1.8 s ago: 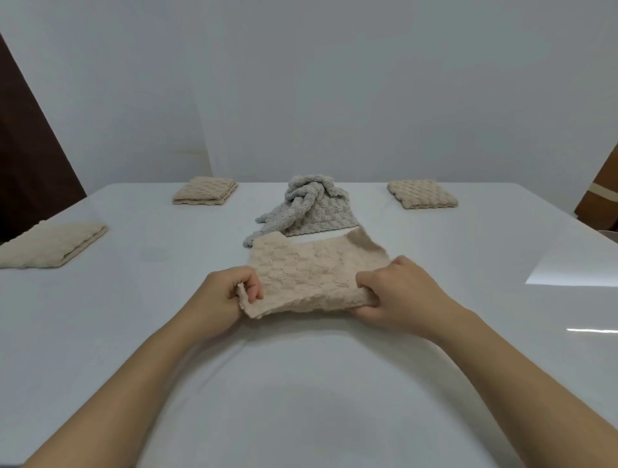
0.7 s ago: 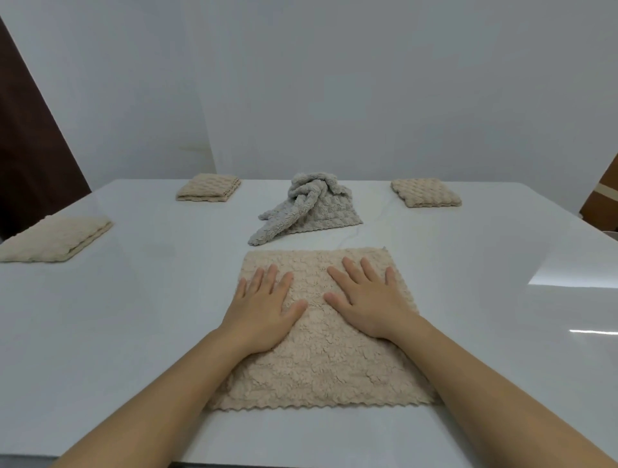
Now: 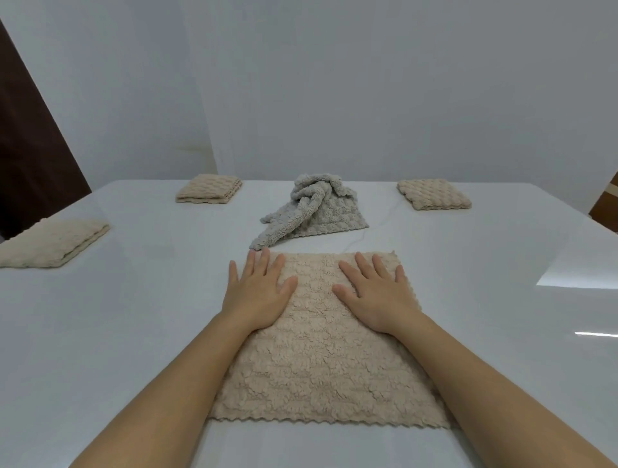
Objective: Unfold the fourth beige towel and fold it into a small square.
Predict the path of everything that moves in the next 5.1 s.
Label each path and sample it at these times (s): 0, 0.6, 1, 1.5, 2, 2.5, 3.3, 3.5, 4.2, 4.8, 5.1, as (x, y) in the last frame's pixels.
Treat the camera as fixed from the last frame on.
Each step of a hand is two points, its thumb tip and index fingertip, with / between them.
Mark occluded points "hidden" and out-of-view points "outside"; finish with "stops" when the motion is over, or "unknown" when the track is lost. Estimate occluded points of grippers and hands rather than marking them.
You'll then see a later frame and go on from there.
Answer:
beige textured towel: (324, 330) (324, 330) (324, 330) (324, 330) (324, 330) (324, 330) (324, 331) (324, 326) (326, 303) (326, 294) (324, 294)
left hand: (292, 275)/(280, 250) (258, 273)/(250, 252) (259, 273)/(251, 253) (259, 274)/(250, 253) (260, 266)/(264, 243) (293, 337)/(289, 295) (276, 388)/(276, 387) (230, 381)/(250, 378) (243, 266)/(232, 287) (251, 252)/(246, 264) (252, 254)/(241, 248)
right hand: (335, 283)/(342, 258) (340, 279)/(341, 258) (339, 280)/(341, 258) (344, 276)/(343, 258) (353, 272)/(357, 255) (324, 330)/(330, 290) (378, 385)/(352, 369) (403, 368)/(383, 358) (407, 268)/(416, 285) (395, 257)/(394, 256) (397, 256)/(398, 245)

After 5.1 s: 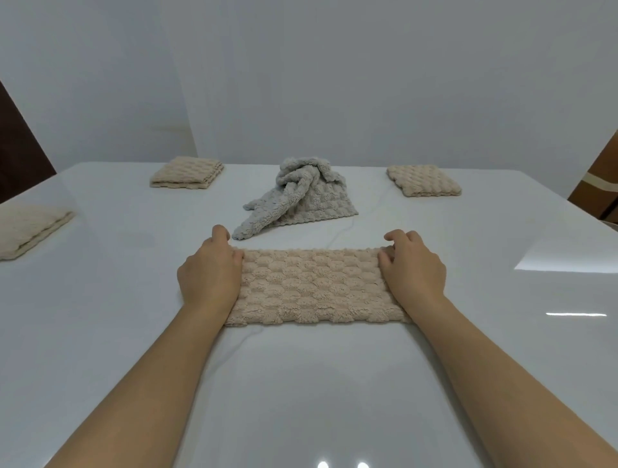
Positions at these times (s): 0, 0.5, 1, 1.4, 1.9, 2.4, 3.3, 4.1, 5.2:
beige textured towel: (313, 287) (314, 288) (313, 295) (316, 277) (319, 276) (318, 290) (312, 290) stops
left hand: (234, 245)/(223, 237) (245, 252)/(238, 256) (240, 267)/(235, 264) (243, 246)/(231, 244) (237, 231)/(244, 237) (241, 250)/(239, 251) (274, 272)/(262, 245) (253, 273)/(242, 247) (273, 276)/(256, 247)
right hand: (389, 246)/(390, 234) (382, 250)/(384, 252) (376, 261)/(382, 259) (395, 241)/(387, 232) (399, 230)/(390, 230) (392, 246)/(387, 249) (340, 275)/(348, 248) (347, 273)/(352, 247) (349, 272)/(354, 246)

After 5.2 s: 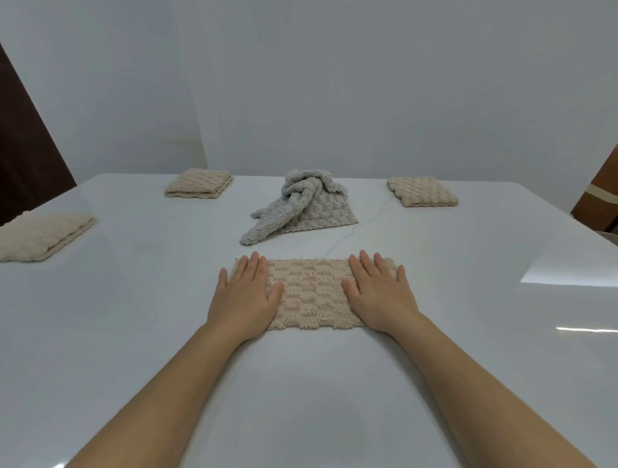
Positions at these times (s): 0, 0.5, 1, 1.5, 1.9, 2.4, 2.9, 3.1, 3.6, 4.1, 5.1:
beige textured towel: (315, 292) (315, 292) (315, 292) (315, 292) (315, 292) (315, 292) (312, 291) (308, 290) (304, 289) (294, 289) (289, 288)
left hand: (277, 278)/(262, 252) (277, 278)/(262, 253) (299, 288)/(295, 258) (298, 288)/(294, 257) (296, 286)/(295, 258) (251, 264)/(242, 264) (239, 269)/(230, 279) (234, 263)/(224, 272) (232, 263)/(222, 274) (225, 261)/(211, 278) (236, 244)/(241, 252)
right hand: (347, 276)/(353, 252) (346, 276)/(352, 253) (318, 288)/(321, 258) (318, 288)/(319, 260) (318, 288)/(317, 260) (296, 282)/(302, 255) (293, 279)/(301, 252) (287, 280)/(297, 254) (295, 250)/(304, 224) (310, 243)/(311, 236) (288, 284)/(289, 257)

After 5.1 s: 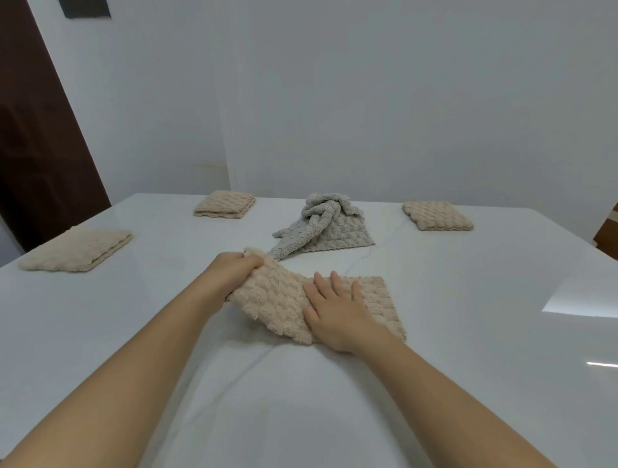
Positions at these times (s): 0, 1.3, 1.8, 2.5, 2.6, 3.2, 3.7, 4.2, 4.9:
beige textured towel: (311, 303) (360, 302) (357, 307) (359, 319) (360, 319) (358, 320) (363, 322) (345, 324) (337, 324)
left hand: (263, 261)/(267, 268) (368, 298)/(357, 272) (334, 270)/(333, 252) (334, 307)/(324, 305) (336, 302)/(325, 296) (327, 305)/(310, 302) (365, 290)/(375, 267) (327, 296)/(317, 272) (326, 302)/(317, 278)
right hand: (310, 299)/(310, 274) (380, 284)/(384, 266) (376, 273)/(374, 256) (357, 286)/(359, 268) (357, 286)/(359, 268) (358, 287)/(358, 268) (384, 274)/(379, 254) (380, 301)/(372, 308) (353, 331)/(344, 335)

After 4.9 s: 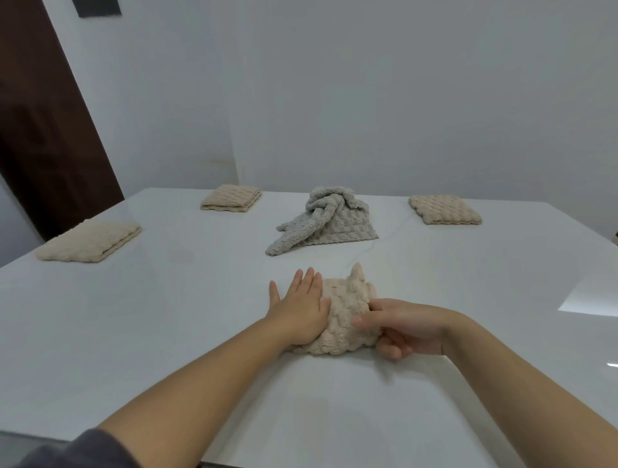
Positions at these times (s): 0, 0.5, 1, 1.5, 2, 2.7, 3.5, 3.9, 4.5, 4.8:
beige textured towel: (334, 316) (337, 315) (333, 317) (337, 317) (327, 306) stops
left hand: (324, 294)/(316, 271) (325, 294)/(316, 270) (320, 302)/(312, 274) (324, 352)/(321, 282) (312, 282)/(304, 254) (314, 296)/(304, 270) (317, 294)/(310, 266) (319, 301)/(311, 272) stops
right hand: (347, 322)/(340, 326) (377, 327)/(375, 330) (341, 298)/(346, 272) (343, 295)/(349, 282) (339, 279)/(342, 257) (334, 289)/(335, 265) (335, 290)/(333, 265) (335, 292)/(332, 267) stops

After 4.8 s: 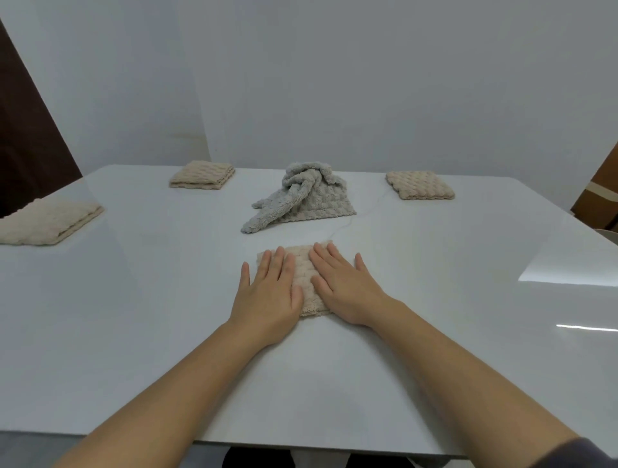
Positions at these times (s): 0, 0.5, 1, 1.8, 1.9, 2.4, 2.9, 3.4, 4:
beige textured towel: (305, 280) (305, 280) (306, 284) (334, 267) (346, 264) (448, 252) (544, 245) (577, 251) (579, 249)
left hand: (296, 280)/(287, 249) (286, 282)/(275, 253) (280, 266)/(272, 267) (302, 238)/(293, 247) (316, 235)/(303, 243) (421, 247)/(416, 233) (529, 256)/(524, 252) (563, 271)/(561, 267) (565, 268)/(558, 245)
right hand: (314, 273)/(311, 247) (308, 279)/(303, 252) (324, 262)/(327, 232) (356, 234)/(363, 249) (369, 234)/(375, 249) (479, 235)/(479, 224) (589, 240)/(591, 229) outside (586, 244)/(584, 237)

